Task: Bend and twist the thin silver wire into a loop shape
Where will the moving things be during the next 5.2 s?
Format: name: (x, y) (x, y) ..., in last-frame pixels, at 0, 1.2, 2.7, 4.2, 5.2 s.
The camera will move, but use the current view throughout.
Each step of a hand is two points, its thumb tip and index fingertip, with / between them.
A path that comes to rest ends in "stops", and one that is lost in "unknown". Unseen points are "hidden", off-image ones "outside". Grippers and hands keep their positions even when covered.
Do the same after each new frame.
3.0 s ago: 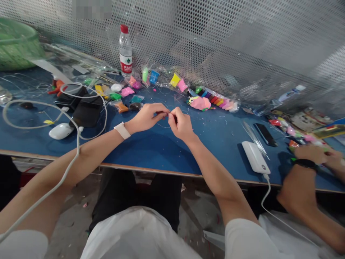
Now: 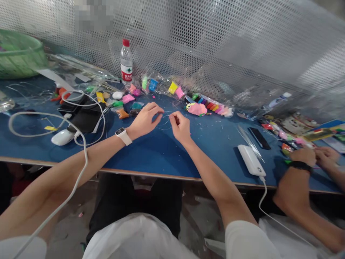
thin silver wire: (165, 119) (167, 121) (163, 119) (161, 128) (162, 129)
left hand: (160, 114)/(163, 115) (168, 128)/(168, 127) (162, 118)/(155, 125) (165, 120)/(163, 123) (167, 120)/(163, 124)

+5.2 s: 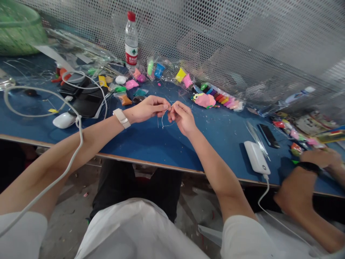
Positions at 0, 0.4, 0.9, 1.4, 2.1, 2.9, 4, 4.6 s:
left hand: (172, 108)/(167, 112) (172, 106)/(171, 104) (168, 106)/(171, 109) (173, 108)/(171, 112) (170, 116)/(164, 111) (174, 101)/(170, 111) (168, 107)/(173, 106) (171, 107)/(173, 109)

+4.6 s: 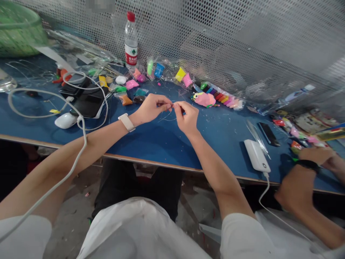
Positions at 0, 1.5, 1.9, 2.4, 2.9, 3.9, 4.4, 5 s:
left hand: (171, 107)/(173, 108) (173, 104)/(171, 107) (171, 103)/(171, 105) (169, 104)/(172, 106) (175, 107)/(173, 109) (167, 107)/(167, 109) stops

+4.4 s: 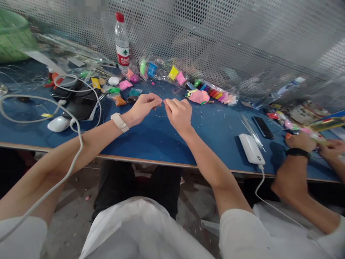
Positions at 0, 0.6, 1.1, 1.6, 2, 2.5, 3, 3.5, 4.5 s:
left hand: (162, 101)/(159, 108) (160, 105)/(160, 107) (161, 107)/(161, 109) (166, 108)/(162, 109) (162, 105)/(161, 108) (158, 101)/(160, 101) (159, 103)/(161, 104) (160, 104)/(160, 104) (158, 106)/(154, 106)

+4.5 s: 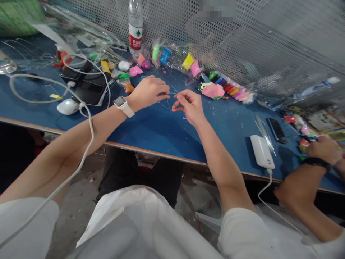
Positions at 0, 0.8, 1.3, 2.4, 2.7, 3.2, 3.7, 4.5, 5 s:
thin silver wire: (169, 101) (167, 105) (167, 105) (172, 95) (173, 94) (173, 97) (174, 96) (175, 95) (173, 94)
left hand: (169, 96)/(164, 96) (169, 101)/(166, 100) (173, 99)/(163, 100) (173, 90)/(171, 93) (172, 91)/(171, 95) (172, 99)/(171, 102) (173, 100)/(172, 101) (172, 97)/(172, 96) (171, 95)/(170, 95)
right hand: (178, 93)/(175, 98) (175, 97)/(173, 102) (174, 98)/(173, 103) (179, 91)/(176, 98) (178, 94)/(176, 100) (177, 95)/(176, 100) (179, 94)/(177, 98) (177, 92)/(177, 95) (85, 163)/(72, 141)

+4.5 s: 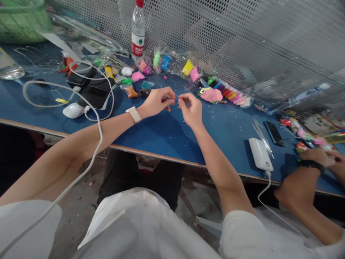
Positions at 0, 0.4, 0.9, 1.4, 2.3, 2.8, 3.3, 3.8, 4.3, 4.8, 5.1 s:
thin silver wire: (176, 100) (174, 98) (172, 99) (171, 96) (170, 105) (171, 105) (173, 101) (171, 103) (173, 105) stops
long white cable: (101, 137) (101, 137) (83, 127) (69, 119) stops
left hand: (173, 102)/(173, 100) (172, 100)/(171, 100) (169, 100)/(171, 100) (168, 95)/(168, 95) (169, 101)/(169, 101) (174, 98)/(168, 101) (170, 96)/(171, 93) (168, 98)/(172, 96) (170, 100)/(172, 103) (176, 103)/(176, 98) (174, 110)/(174, 100)
right hand: (178, 97)/(178, 100) (90, 166)/(77, 144) unknown

